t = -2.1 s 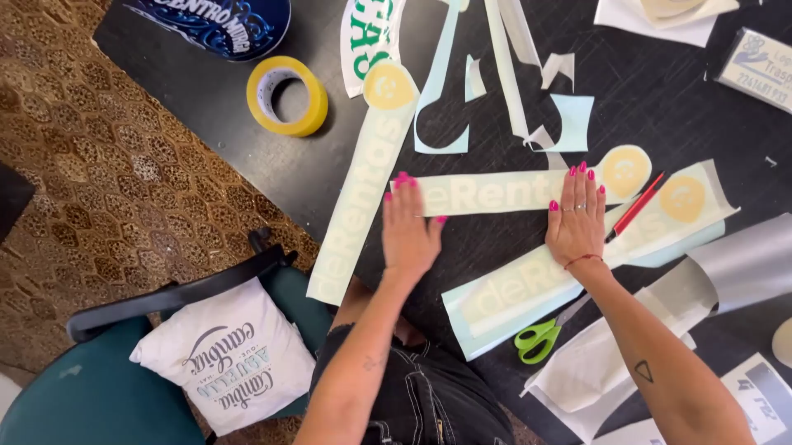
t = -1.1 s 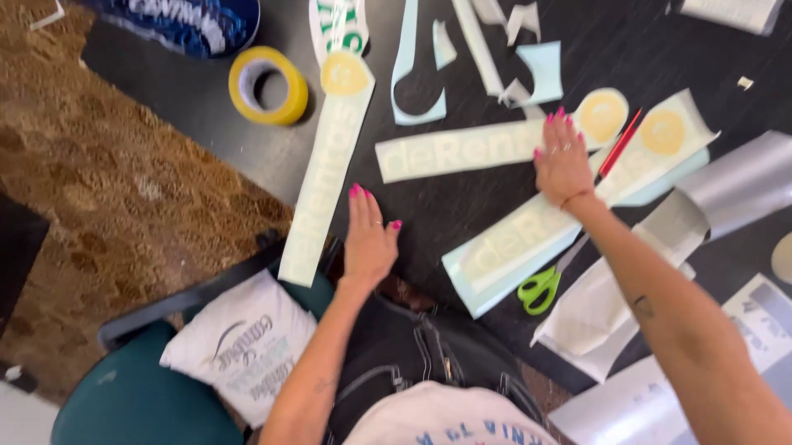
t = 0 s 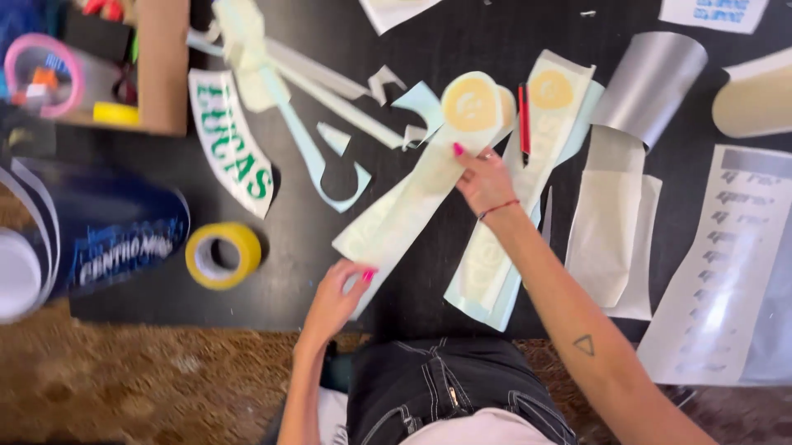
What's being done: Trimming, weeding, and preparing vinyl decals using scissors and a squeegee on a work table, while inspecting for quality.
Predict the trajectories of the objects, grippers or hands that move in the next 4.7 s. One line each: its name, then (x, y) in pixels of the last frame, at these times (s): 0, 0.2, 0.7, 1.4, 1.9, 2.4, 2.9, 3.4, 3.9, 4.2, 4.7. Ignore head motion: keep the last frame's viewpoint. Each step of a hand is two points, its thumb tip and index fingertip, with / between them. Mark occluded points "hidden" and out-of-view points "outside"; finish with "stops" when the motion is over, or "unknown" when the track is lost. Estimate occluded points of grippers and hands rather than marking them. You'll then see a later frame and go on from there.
trimmed deRentas decal strip: (421, 192) (452, 152) (447, 132) (463, 191) (364, 217) (263, 238) (299, 204) (341, 203) stops
trimmed deRentas decal strip: (386, 213) (447, 155) (441, 141) (461, 196) (369, 221) (270, 237) (300, 200) (329, 203) stops
bunch of blue and white backing scraps: (346, 121) (346, 121) (346, 121) (346, 121) (346, 121) (332, 136) (411, 149) (461, 109) (439, 129) (428, 119) (469, 70)
small pale wavy decal: (247, 52) (247, 52) (247, 52) (247, 52) (247, 52) (247, 52) (256, 65) (266, 72) stops
left hand: (371, 274)/(374, 271) (394, 224)/(385, 218) (428, 178)/(426, 156) (486, 146)/(454, 130) (358, 192)/(354, 173) (244, 227)/(241, 211) (269, 164)/(248, 155) (286, 97)/(260, 83) (339, 68)/(308, 38) (321, 51)/(325, 41) (473, 59)/(477, 40)
right hand: (454, 149)/(463, 137) (497, 147)/(520, 147) (454, 151)/(487, 159) (487, 179)/(495, 163) (409, 211)/(438, 179) (296, 195)/(315, 135) (435, 137)/(423, 114) (523, 93)/(527, 90) (425, 122)/(461, 114) (447, 135)/(451, 123) (495, 62)/(489, 56)

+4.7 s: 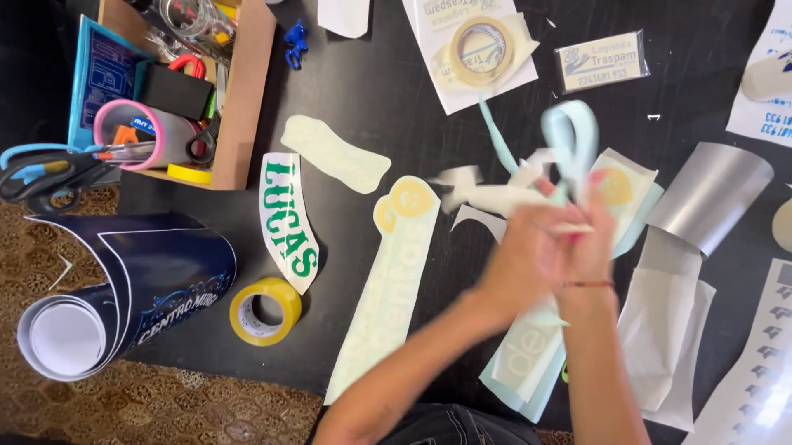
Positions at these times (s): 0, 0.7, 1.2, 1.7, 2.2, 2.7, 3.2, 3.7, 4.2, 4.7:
bunch of blue and white backing scraps: (544, 185) (530, 209) (576, 227) (560, 220) (549, 218) (542, 219) (488, 235) (494, 256) (533, 285) (554, 176)
crumpled dark blue vinyl scrap: (296, 43) (296, 43) (296, 43) (296, 43) (296, 43) (296, 43) (296, 43) (292, 35) (310, 14) hidden
white backing paper strip: (344, 16) (344, 16) (344, 16) (344, 16) (344, 16) (344, 16) (344, 16) (344, 16) outside (600, 108)
left hand: (587, 235)/(590, 213) (464, 227)/(474, 213) (500, 242)/(500, 222) (468, 215)/(468, 208) (467, 215)/(464, 206) (467, 221)/(466, 219) (504, 246)/(504, 240) (324, 60)/(297, 11) (345, 5)/outside (482, 179)/(508, 170)
right hand: (583, 198)/(575, 190) (583, 210)/(570, 219) (615, 247)/(605, 252) (595, 235)/(584, 242) (582, 227)/(569, 236) (579, 228)/(568, 232) (522, 223)/(516, 225) (522, 245)/(512, 236) (572, 251)/(545, 260) (603, 189)/(571, 165)

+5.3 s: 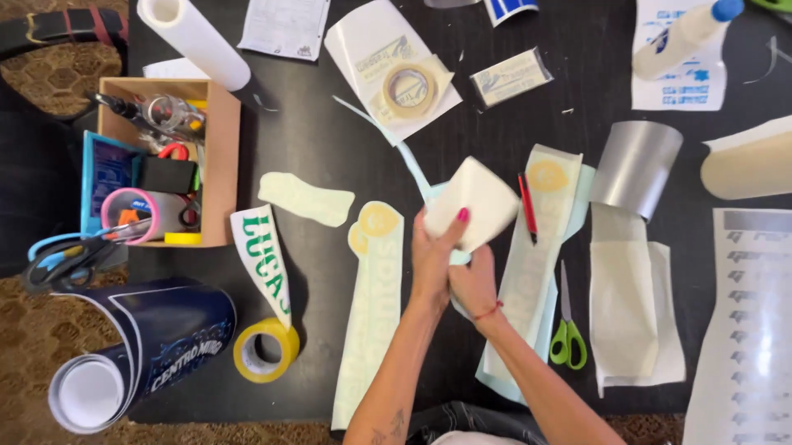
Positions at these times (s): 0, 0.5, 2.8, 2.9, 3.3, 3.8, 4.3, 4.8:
red utility knife: (527, 208) (527, 208) (527, 208) (527, 208) (527, 208) (527, 208) (527, 204) (462, 183)
bunch of blue and white backing scraps: (455, 222) (435, 213) hidden hidden hidden hidden hidden hidden
white backing paper strip: (476, 201) (422, 182) hidden hidden hidden hidden hidden hidden
left hand: (471, 208)/(434, 197) (433, 194)/(420, 177) (269, 286)/(277, 280) (268, 302)/(269, 295) (414, 303)/(411, 334) (485, 354)/(494, 355) (503, 332)/(494, 347) (499, 342)/(486, 325)
right hand: (456, 243)/(467, 214) (453, 257)/(445, 232) unknown

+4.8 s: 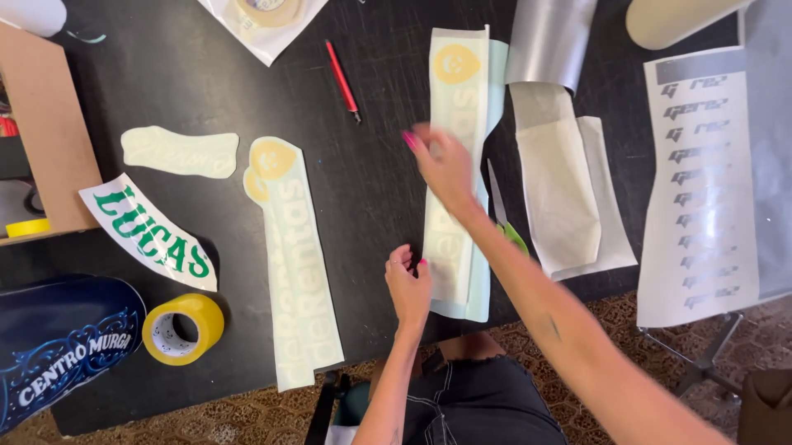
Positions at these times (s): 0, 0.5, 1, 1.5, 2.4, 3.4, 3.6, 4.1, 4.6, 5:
deRentas decal with wide blue backing: (458, 173) (461, 163) (441, 178) (477, 188) (438, 196) (438, 225) (432, 232) (399, 234) (389, 235) (393, 241)
green-handled scissors: (502, 220) (502, 220) (501, 234) (527, 384) (526, 302) (547, 361) (520, 385) (483, 389) (472, 389) (471, 389)
left hand: (423, 265)/(408, 250) (463, 233)/(457, 222) (457, 241)/(446, 218) (515, 247)/(502, 218) (492, 234)/(470, 217) (496, 285)/(476, 258) (472, 314)/(437, 263) (432, 316)/(405, 272) (422, 319)/(398, 281) (420, 325)/(392, 282)
right hand: (407, 137)/(415, 134) (511, 261)/(518, 241) (497, 266)/(517, 240) (522, 413)/(498, 386) (505, 324)/(503, 294) (539, 403)/(513, 366) (517, 428)/(502, 385) (474, 427)/(474, 371) (460, 423)/(458, 387) (463, 419)/(457, 399)

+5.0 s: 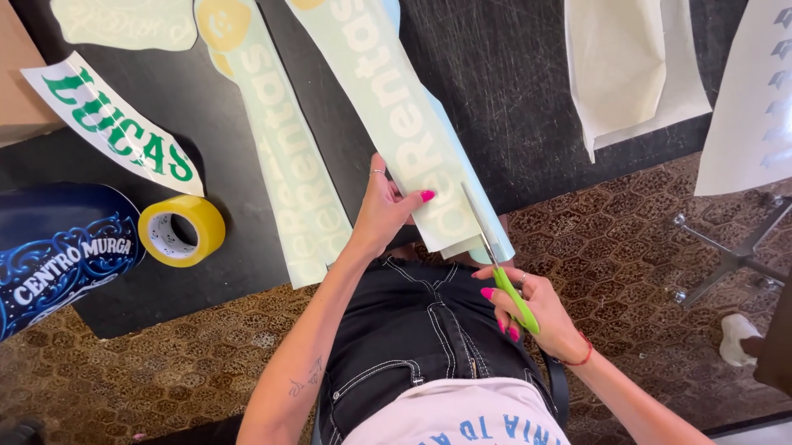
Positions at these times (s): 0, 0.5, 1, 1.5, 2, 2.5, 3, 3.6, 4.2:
deRentas decal with wide blue backing: (396, 105) (392, 118) (392, 124) (394, 125) (405, 136) (399, 147) (408, 151) (413, 158) (399, 130)
green-handled scissors: (495, 263) (477, 252) (468, 245) (476, 252) (470, 229) (475, 247) (463, 218) (458, 196) (456, 174)
left hand: (432, 191)/(397, 150) (428, 213)/(405, 178) (424, 223)/(403, 184) (428, 220)/(402, 182) (412, 165)/(397, 150) (414, 177)/(392, 154) (418, 182)/(406, 165) (420, 187)/(403, 159) (373, 21)/(345, 1)
right hand: (486, 293)/(480, 275) (462, 282)/(470, 298) (455, 272)/(457, 274) (455, 263)/(465, 279) (471, 232)/(456, 234) (454, 237)/(453, 223) (436, 213)/(434, 202) (435, 184)/(424, 176) (428, 167)/(423, 153)

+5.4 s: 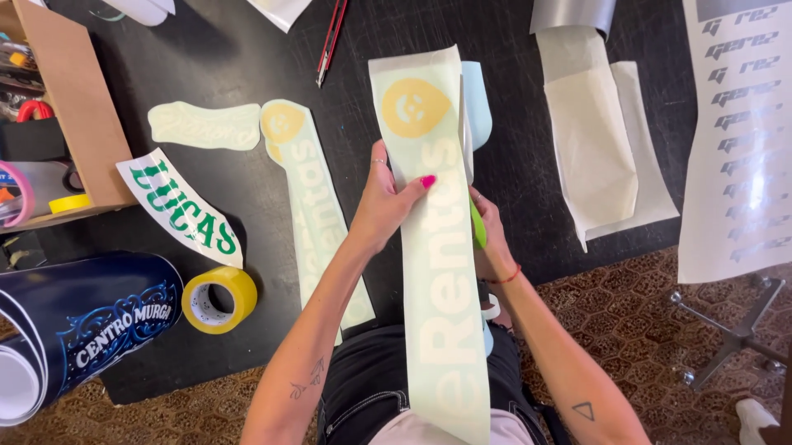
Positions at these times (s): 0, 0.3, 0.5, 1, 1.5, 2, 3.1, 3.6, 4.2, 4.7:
deRentas decal with wide blue backing: (436, 235) (439, 241) (443, 249) (414, 240) (376, 237) (364, 260) (334, 237) (385, 96) (396, 111) (393, 118)
green-handled scissors: (473, 204) (475, 213) (485, 209) (487, 176) (493, 197) (511, 205) (551, 208) (538, 216) (543, 222) (525, 249)
left hand: (432, 173)/(403, 136) (434, 180)/(410, 155) (454, 184)/(420, 154) (431, 192)/(418, 154) (396, 215)/(399, 170) (380, 245)/(388, 193) (328, 236)/(379, 185) (368, 191)/(398, 156) (423, 198)/(426, 164) (413, 150)/(418, 164)
right hand: (462, 192)/(448, 191) (452, 195)/(438, 201) (467, 192)/(455, 198) (471, 207)/(466, 184) (484, 241)/(469, 208) (503, 252)/(487, 221) (546, 244)/(523, 234) (529, 248)/(513, 236) (533, 249)/(516, 240) (508, 285)/(495, 256)

